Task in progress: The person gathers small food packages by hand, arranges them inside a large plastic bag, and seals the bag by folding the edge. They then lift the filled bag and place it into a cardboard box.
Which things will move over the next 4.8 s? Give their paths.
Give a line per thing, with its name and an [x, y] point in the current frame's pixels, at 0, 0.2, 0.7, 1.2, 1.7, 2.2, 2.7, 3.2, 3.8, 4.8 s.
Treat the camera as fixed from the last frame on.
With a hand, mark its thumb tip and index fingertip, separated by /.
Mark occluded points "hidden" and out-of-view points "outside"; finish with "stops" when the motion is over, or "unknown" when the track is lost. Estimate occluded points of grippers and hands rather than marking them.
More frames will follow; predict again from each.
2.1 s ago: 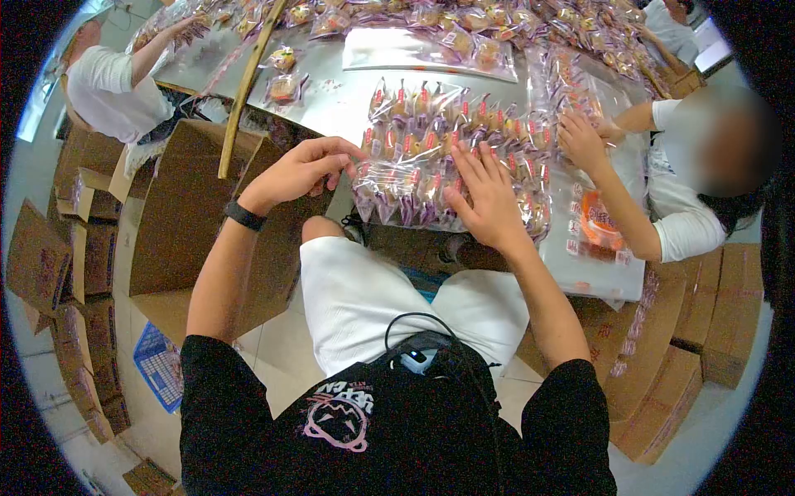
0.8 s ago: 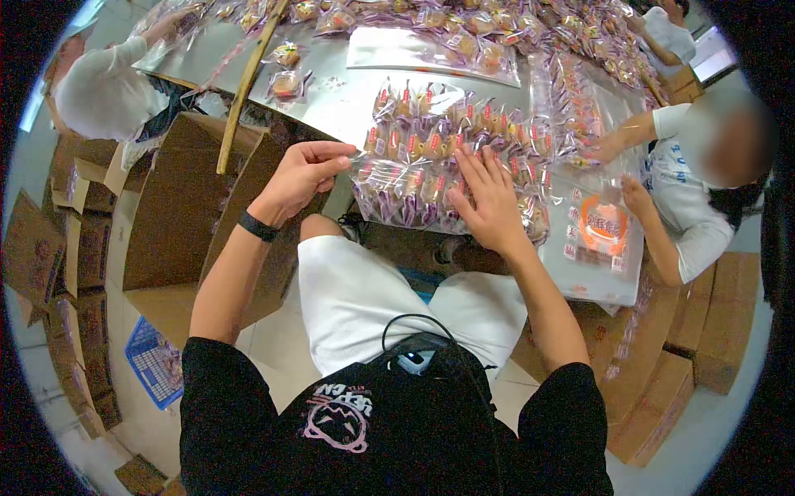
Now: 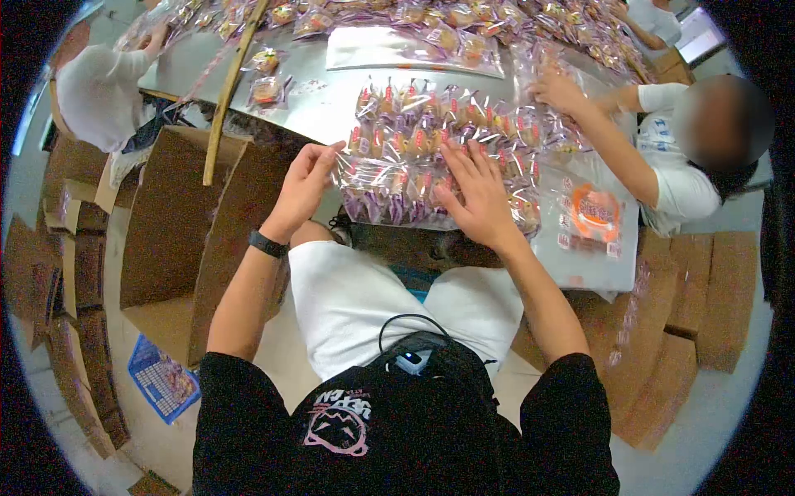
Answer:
large clear bag of wrapped cakes: [437, 159] [440, 157] [443, 156] [444, 156] [450, 158] [448, 160] [448, 154] [447, 153] [442, 150] [439, 141]
left hand: [332, 151]/[338, 157] [330, 152]/[334, 160] [339, 149]/[342, 157] [342, 163]/[342, 158] [458, 167]/[463, 142] [396, 165]/[385, 139] [372, 144]/[365, 139] [374, 143]/[364, 137] [336, 150]/[337, 157] [349, 134]/[342, 131]
right hand: [439, 191]/[447, 144] [442, 190]/[448, 145] [452, 191]/[452, 145] [452, 193]/[451, 145] [479, 185]/[475, 129] [468, 178]/[460, 147] [461, 164]/[462, 156] [461, 162]/[461, 152] [458, 162]/[459, 151] [457, 155]/[457, 146]

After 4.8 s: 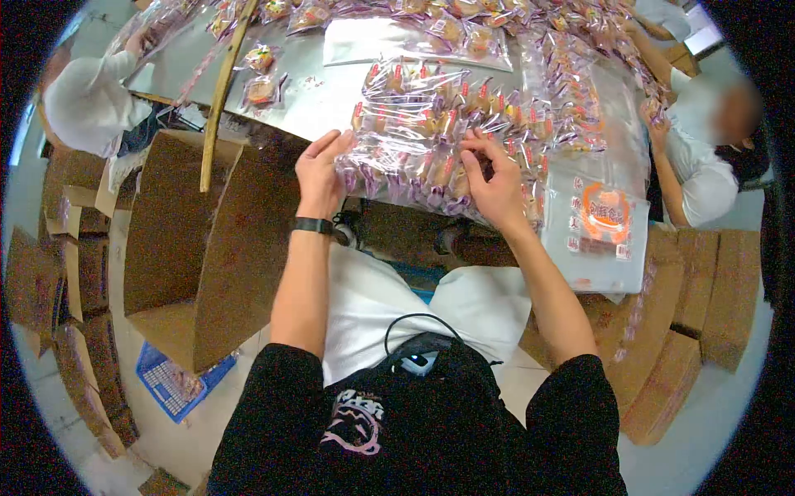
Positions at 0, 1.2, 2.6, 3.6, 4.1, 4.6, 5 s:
large clear bag of wrapped cakes: [445, 140] [442, 140] [459, 148] [463, 138] [457, 139] stops
left hand: [348, 134]/[341, 131] [329, 129]/[324, 128] [468, 161]/[465, 138] [499, 161]/[496, 153] [504, 145]/[487, 138] [505, 148]/[487, 140] [499, 146]/[491, 110]
right hand: [464, 156]/[464, 146] [468, 158]/[465, 147] [508, 159]/[515, 126] [538, 168]/[545, 159] [553, 160]/[550, 175] [552, 157]/[544, 169] [542, 164]/[537, 171]

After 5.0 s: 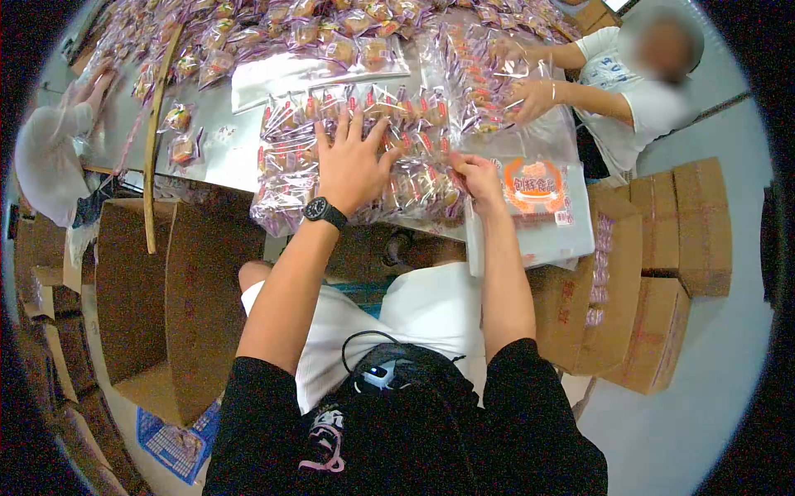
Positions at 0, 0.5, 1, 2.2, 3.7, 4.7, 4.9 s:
large clear bag of wrapped cakes: [355, 159] [355, 157] [357, 155] [362, 153] [347, 184] [351, 103] [363, 109]
left hand: [395, 151]/[382, 119] [395, 151]/[382, 118] [395, 151]/[382, 122] [396, 154]/[380, 119] [216, 186]/[221, 175] [390, 113]/[403, 28] [393, 136]/[412, 49]
right hand: [449, 156]/[447, 163] [453, 158]/[459, 163] [452, 161]/[455, 161] [447, 161]/[452, 170] [456, 216]/[483, 143] [474, 92]/[466, 85] [497, 111]/[486, 109]

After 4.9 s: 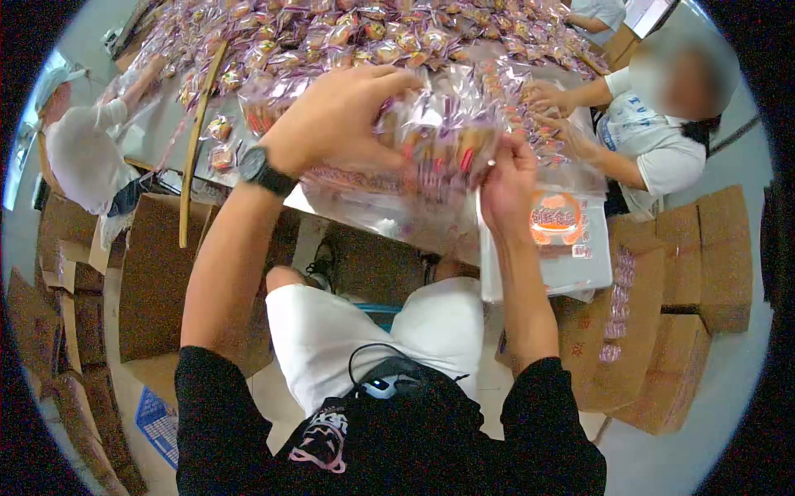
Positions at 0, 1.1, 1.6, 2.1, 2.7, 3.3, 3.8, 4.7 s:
large clear bag of wrapped cakes: [379, 136] [312, 210] [314, 219] [358, 216] [343, 223] [346, 215] [341, 235] [339, 211]
left hand: [402, 162]/[420, 83] [401, 270]/[284, 233] [361, 319]/[359, 251] [419, 283]/[322, 230] [415, 290]/[319, 233] [416, 286]/[338, 218] [393, 294]/[325, 215] [384, 268]/[308, 190]
right hand: [502, 141]/[493, 139] [372, 274]/[358, 271] [378, 344]/[365, 354] [405, 311]/[383, 281] [410, 299]/[396, 297] [362, 253]/[339, 147] [365, 280]/[360, 212] [394, 245]/[379, 237]

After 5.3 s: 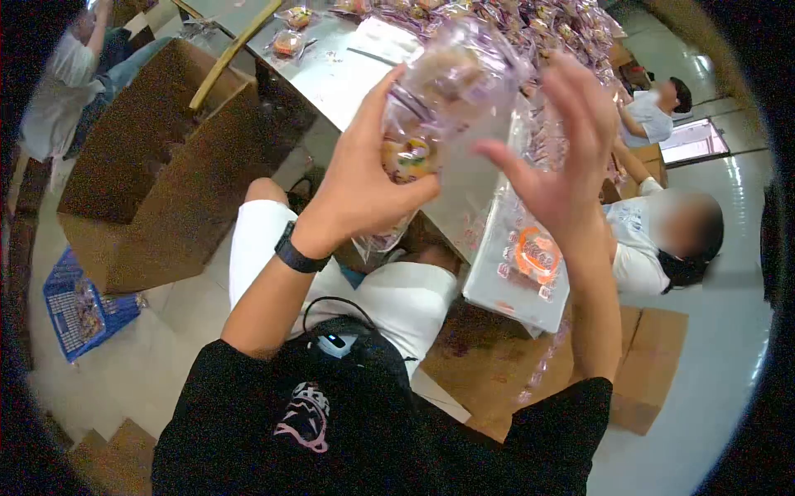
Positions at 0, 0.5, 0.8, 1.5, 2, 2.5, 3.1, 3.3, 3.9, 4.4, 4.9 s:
large clear bag of wrapped cakes: [441, 112] [331, 106] [313, 113] [357, 157] [114, 233] [67, 207] [110, 216] [100, 212] [155, 163] [194, 139] [211, 166]
left hand: [430, 172]/[399, 71] [269, 104]/[265, 92] [265, 157]/[258, 128] [332, 336]/[318, 259] [148, 295]/[165, 237] [54, 269]/[37, 267] [80, 268]/[86, 259] [65, 244]/[72, 234] [109, 168]/[120, 165] [164, 149]/[173, 145] [179, 198]/[177, 203]
right hand: [486, 134]/[528, 68] [423, 109]/[452, 102] [419, 126]/[432, 118] [312, 226]/[334, 168] [121, 315]/[88, 183] [42, 155]/[50, 157] [129, 134]/[137, 121] [277, 81]/[284, 61] [311, 109]/[313, 74] [310, 103]/[316, 79] [314, 108]/[318, 83]

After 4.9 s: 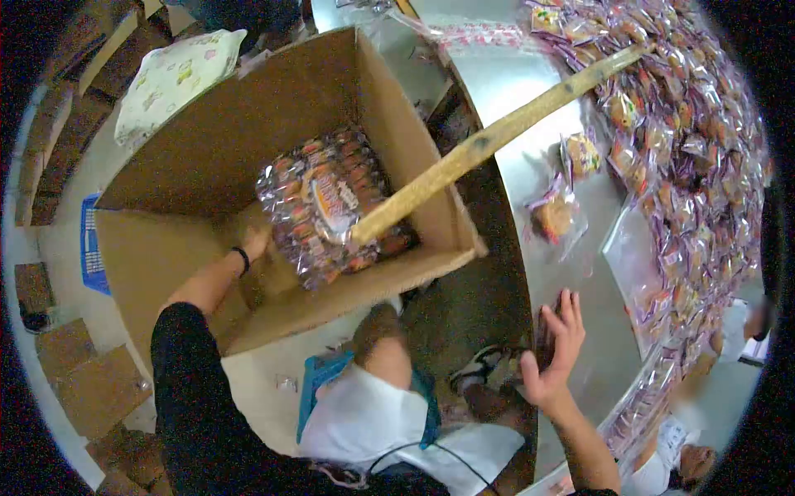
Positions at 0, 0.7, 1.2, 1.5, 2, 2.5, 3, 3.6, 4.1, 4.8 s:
large clear bag of wrapped cakes: [327, 205] [334, 205] [342, 219] stops
empty clear plastic bag: [646, 273] [646, 273] [646, 273] [646, 273] [646, 273] [646, 273] [638, 306] [635, 294] [626, 362] [624, 372]
left hand: [271, 225]/[266, 224] [300, 237]/[288, 209] [263, 304]/[277, 270] [286, 394]/[284, 364] [364, 452]/[375, 441] [420, 432]/[418, 422] [403, 428]/[396, 420] [405, 419]/[400, 413] [398, 424]/[397, 417] [400, 427]/[398, 423]
right hand: [524, 352]/[548, 308] [511, 355]/[537, 314] [520, 350]/[538, 323] [524, 366]/[545, 350] [575, 390]/[592, 379] [630, 332]/[635, 318] [622, 360]/[632, 349] [629, 332]/[646, 320] [597, 399]/[604, 397] [635, 368]/[647, 347]

